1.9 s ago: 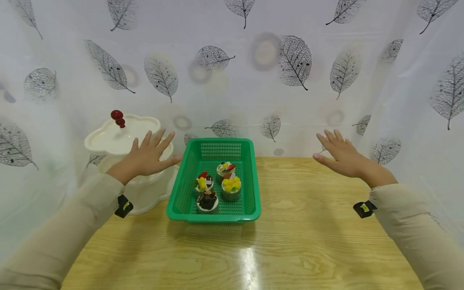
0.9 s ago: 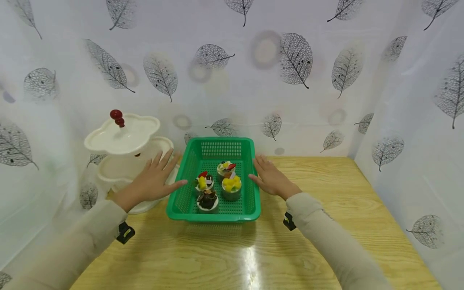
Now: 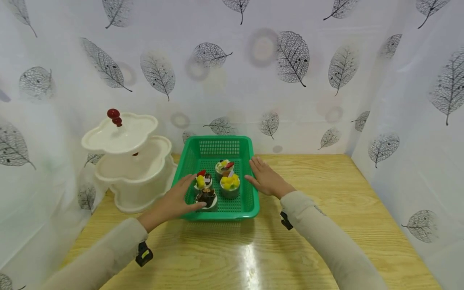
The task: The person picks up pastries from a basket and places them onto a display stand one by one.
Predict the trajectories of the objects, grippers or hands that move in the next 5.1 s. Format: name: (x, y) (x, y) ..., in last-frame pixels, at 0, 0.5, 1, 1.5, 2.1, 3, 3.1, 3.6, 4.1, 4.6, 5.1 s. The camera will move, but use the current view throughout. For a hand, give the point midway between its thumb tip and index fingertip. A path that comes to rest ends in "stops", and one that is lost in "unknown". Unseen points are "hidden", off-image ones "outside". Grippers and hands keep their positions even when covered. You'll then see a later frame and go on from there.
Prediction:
chocolate-topped cupcake: (206, 200) (206, 200) (206, 200) (206, 200) (207, 199) (203, 188) (200, 184) (181, 150) (155, 119) (141, 102) (141, 106)
left hand: (200, 189) (206, 195) (208, 196) (207, 197) (208, 199) (203, 188) (200, 182) (182, 147) (154, 115) (141, 99) (139, 102)

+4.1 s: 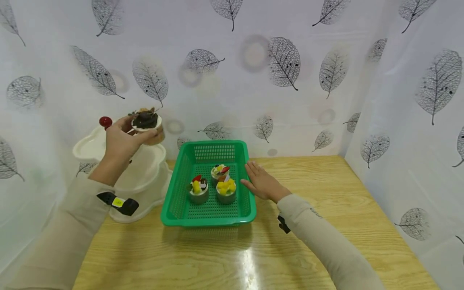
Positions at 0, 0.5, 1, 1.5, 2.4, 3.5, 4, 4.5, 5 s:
chocolate-topped cupcake: (148, 126) (134, 109) (134, 113) (132, 121) (132, 123) stops
left hand: (147, 122) (134, 105) (132, 109) (131, 116) (131, 120) (127, 135) (134, 131) (177, 155) (213, 185)

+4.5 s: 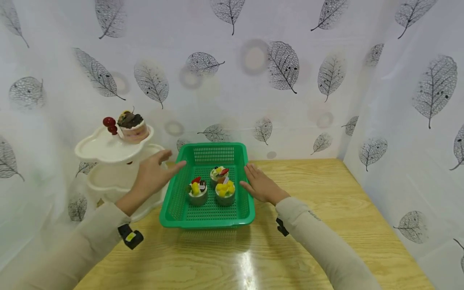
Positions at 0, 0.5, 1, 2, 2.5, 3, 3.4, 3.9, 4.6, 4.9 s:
yellow mango-topped cupcake: (225, 193) (225, 193) (225, 193) (225, 191) (227, 193) (226, 194) (222, 188) (196, 167) (123, 133) (108, 136)
left hand: (177, 156) (212, 187) (219, 194) (223, 191) (225, 193) (225, 194) (221, 188) (193, 166) (118, 133) (103, 135)

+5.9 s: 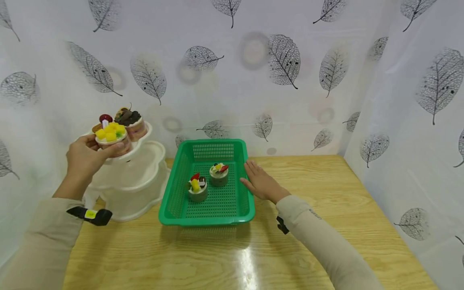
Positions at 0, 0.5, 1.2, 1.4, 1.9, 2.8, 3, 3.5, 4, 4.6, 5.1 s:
left hand: (110, 139) (110, 138) (104, 129) (113, 128) (172, 160) (193, 185) (192, 185) (194, 187) (194, 188) (196, 187) (195, 180)

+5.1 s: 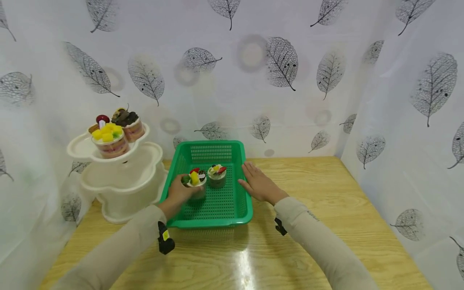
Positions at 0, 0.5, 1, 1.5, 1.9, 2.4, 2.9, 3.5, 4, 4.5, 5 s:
cupcake with fruit, green leaf and chocolate piece: (195, 182) (187, 175) (162, 169) (139, 169) (134, 174) (130, 175) (128, 173) stops
left hand: (193, 182) (185, 173) (158, 167) (134, 169) (129, 173) (127, 173) (125, 169) (128, 171) (128, 172) (125, 173) (133, 187)

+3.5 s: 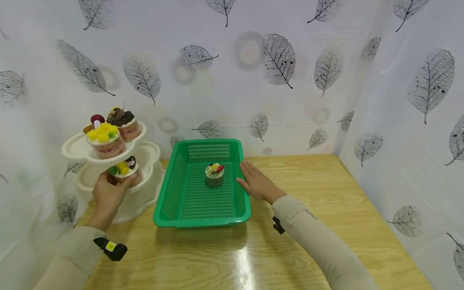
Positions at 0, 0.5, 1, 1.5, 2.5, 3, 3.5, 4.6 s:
left hand: (124, 171) (124, 172) (121, 173) (130, 187) (200, 148) (204, 155) (211, 168) (213, 174)

